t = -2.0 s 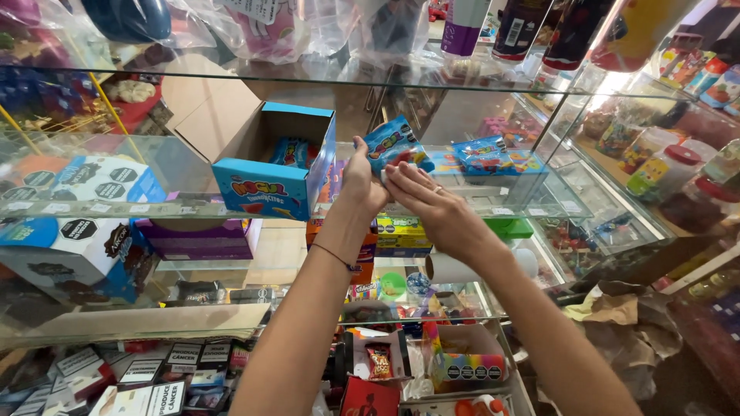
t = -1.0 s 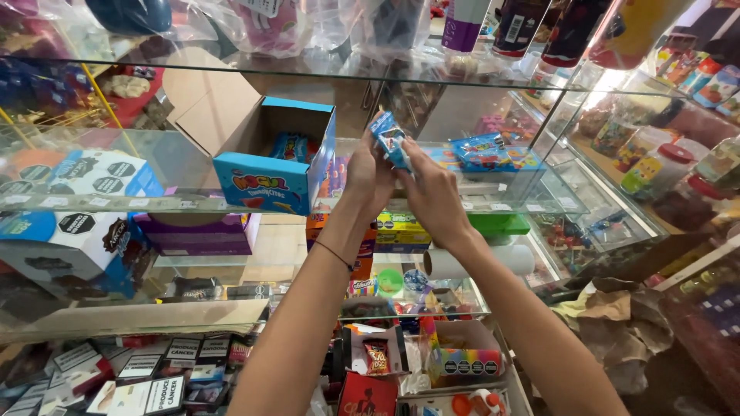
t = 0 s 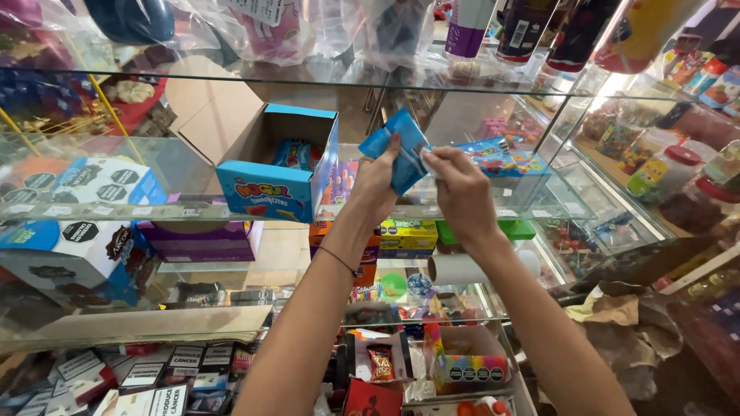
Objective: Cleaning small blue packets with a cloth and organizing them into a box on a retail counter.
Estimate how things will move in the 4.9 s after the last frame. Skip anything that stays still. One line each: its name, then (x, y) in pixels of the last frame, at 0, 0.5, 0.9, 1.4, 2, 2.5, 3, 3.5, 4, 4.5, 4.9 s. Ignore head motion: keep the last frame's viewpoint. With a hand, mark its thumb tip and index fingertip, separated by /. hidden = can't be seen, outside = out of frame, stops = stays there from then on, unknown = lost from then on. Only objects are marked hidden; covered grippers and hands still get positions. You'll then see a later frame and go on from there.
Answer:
small blue candy packet: (399, 150) (398, 149) (398, 153) (396, 154) (401, 142) (390, 153) (394, 150) (396, 131) (260, 124) (276, 155) (291, 156)
small white cloth: (425, 156) (392, 188) (420, 170) (408, 139) hidden hidden (423, 155) (462, 164) (292, 132) (297, 151) (357, 145)
left hand: (401, 132)/(396, 134) (392, 138)/(396, 145) (394, 137)/(397, 142) (371, 122)/(398, 143) (337, 126)/(402, 135) (375, 131)/(400, 136) (369, 130)/(382, 135) (342, 135)/(381, 130) (349, 136)/(376, 133) (338, 137)/(363, 138) (344, 133)/(367, 140)
right hand: (434, 167)/(422, 157) (407, 208)/(391, 203) (431, 188)/(418, 179) (423, 160)/(402, 142) (372, 197)/(368, 147) (375, 192)/(397, 133) (410, 165)/(415, 142) (428, 143)/(432, 137) (290, 119)/(280, 121) (305, 166)/(294, 163) (349, 150)/(327, 138)

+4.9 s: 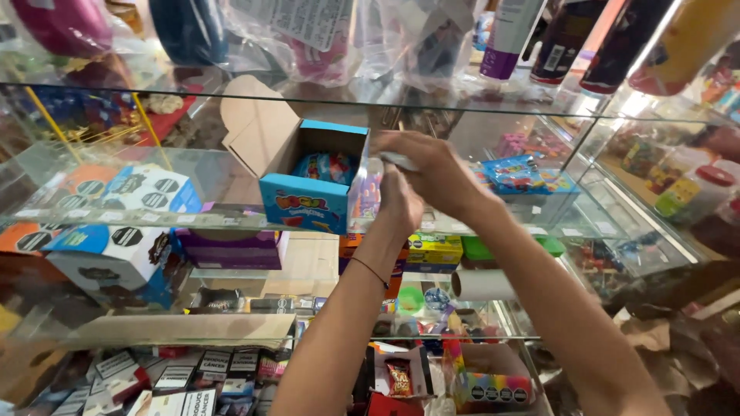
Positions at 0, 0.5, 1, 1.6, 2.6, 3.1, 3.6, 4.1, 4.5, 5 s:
small blue candy packet: (515, 173) (502, 180) (428, 152) (433, 163) (447, 174) (420, 158) (416, 160) (414, 166) (418, 167) (430, 165)
small white cloth: (395, 159) (519, 183) (439, 190) (444, 160) (432, 159) (426, 159) (420, 177) (436, 177) (451, 166) (430, 153)
left hand: (377, 146)/(397, 154) (417, 146)/(419, 152) (419, 142)/(443, 163) (419, 135)/(442, 153) (436, 122)/(468, 143) (403, 145)/(421, 135) (384, 155)/(406, 143) (379, 159)/(416, 163) (384, 154)/(413, 164) (387, 146)/(439, 138)
right hand: (386, 163)/(367, 152) (509, 195)/(506, 176) (440, 192)/(422, 168) (445, 169)/(438, 146) (440, 166)/(437, 136) (432, 176)/(419, 151) (425, 204)/(407, 198) (452, 181)/(430, 189) (468, 169)/(446, 175) (419, 199)/(421, 154)

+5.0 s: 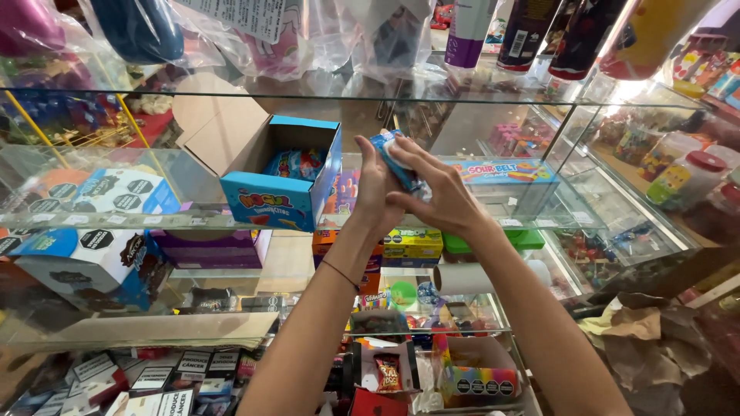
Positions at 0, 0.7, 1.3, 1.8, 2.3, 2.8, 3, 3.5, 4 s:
small blue candy packet: (395, 159) (427, 152) (408, 173) (400, 174) (386, 160) (383, 157) (383, 159) (392, 161) (393, 158)
small white cloth: (395, 148) (404, 148) (411, 149) (400, 150) (402, 161) (394, 173) (403, 161) (419, 152) (426, 175)
left hand: (354, 141)/(409, 132) (426, 151)/(414, 137) (389, 145)/(405, 153) (374, 143)/(405, 142) (347, 150)/(367, 131) (341, 153)/(372, 145) (345, 149)/(379, 148) (342, 139)/(381, 141) (343, 139)/(374, 140)
right hand: (386, 195)/(386, 149) (433, 156)/(444, 146) (430, 159)/(408, 147) (417, 165)/(392, 148) (418, 173)/(394, 156) (408, 186)/(387, 192) (416, 173)/(396, 178) (428, 163)/(414, 161) (439, 162)/(423, 156)

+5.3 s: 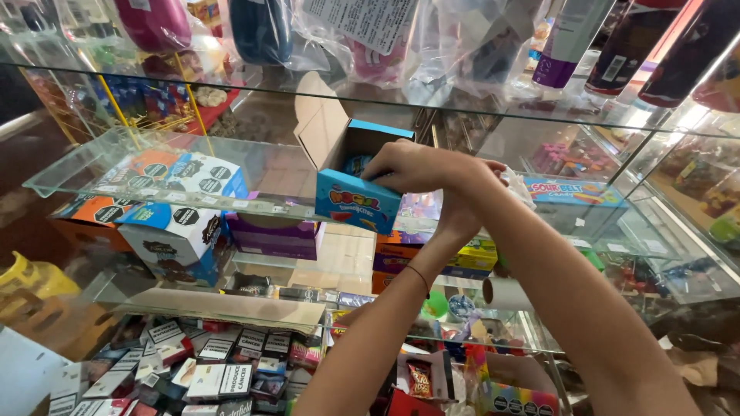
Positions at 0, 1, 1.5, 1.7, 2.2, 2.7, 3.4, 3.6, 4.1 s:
small blue candy packet: (361, 166) (391, 176) (391, 176) hidden hidden hidden hidden hidden hidden
small white cloth: (516, 187) (519, 189) (503, 188) (497, 187) (496, 190) (402, 187) (345, 181) (413, 133) (459, 176)
blue Mogul candy box: (363, 181) (363, 181) (373, 188) (368, 193) (363, 195) (368, 200) (365, 217) (364, 233) (286, 310)
left hand: (497, 183)/(494, 167) (396, 200)/(309, 147) (332, 185)/(332, 157) (374, 210)/(365, 178) (329, 213)/(329, 193) (394, 261)/(326, 199) (385, 283)/(319, 231) (379, 302)/(309, 251) (322, 369)/(240, 335)
right hand: (372, 186)/(356, 188) (445, 153)/(445, 138) (459, 184)/(463, 166) (496, 201)/(494, 185) (490, 194)/(497, 191) (402, 201)/(383, 195) (376, 210)/(328, 192) (444, 143)/(404, 131) (485, 185)/(457, 176)

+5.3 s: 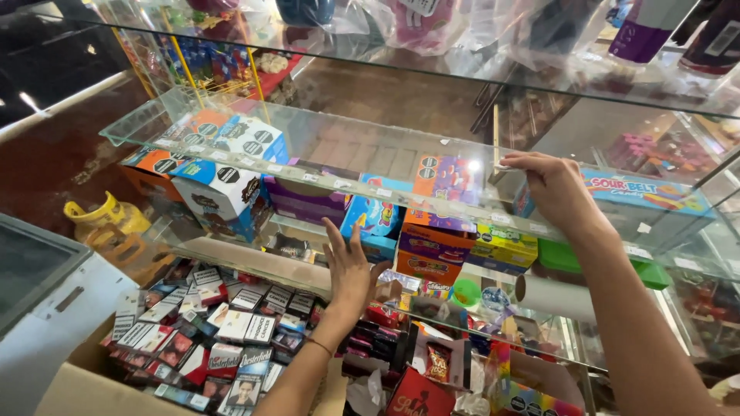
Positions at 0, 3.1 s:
blue Mogul candy box: (372, 217) (281, 218)
white and blue chocolate box: (230, 179) (147, 225)
right hand: (531, 171)/(501, 165) (194, 228)/(188, 214)

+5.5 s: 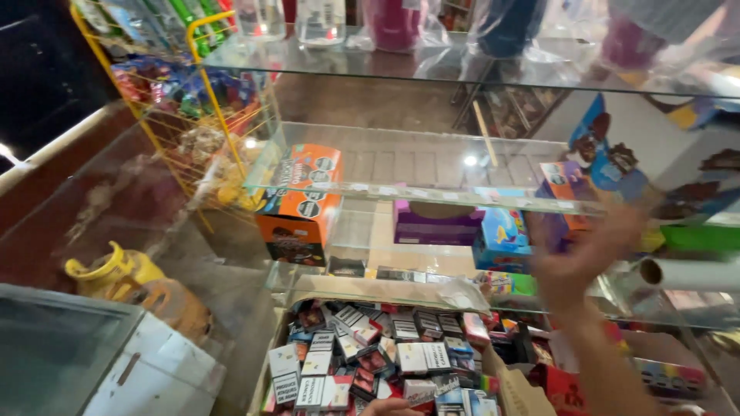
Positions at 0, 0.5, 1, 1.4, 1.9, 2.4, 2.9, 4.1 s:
orange Rocklets box: (301, 205) (300, 200) (312, 214) (333, 229) (355, 229) (395, 279) (598, 194) (602, 153)
right hand: (533, 215)/(620, 197) (298, 232)/(289, 217) (318, 233)/(321, 233) (367, 278)/(375, 250) (334, 293)/(408, 233) (421, 350)/(494, 272) (620, 258)/outside (451, 316)/(455, 278)

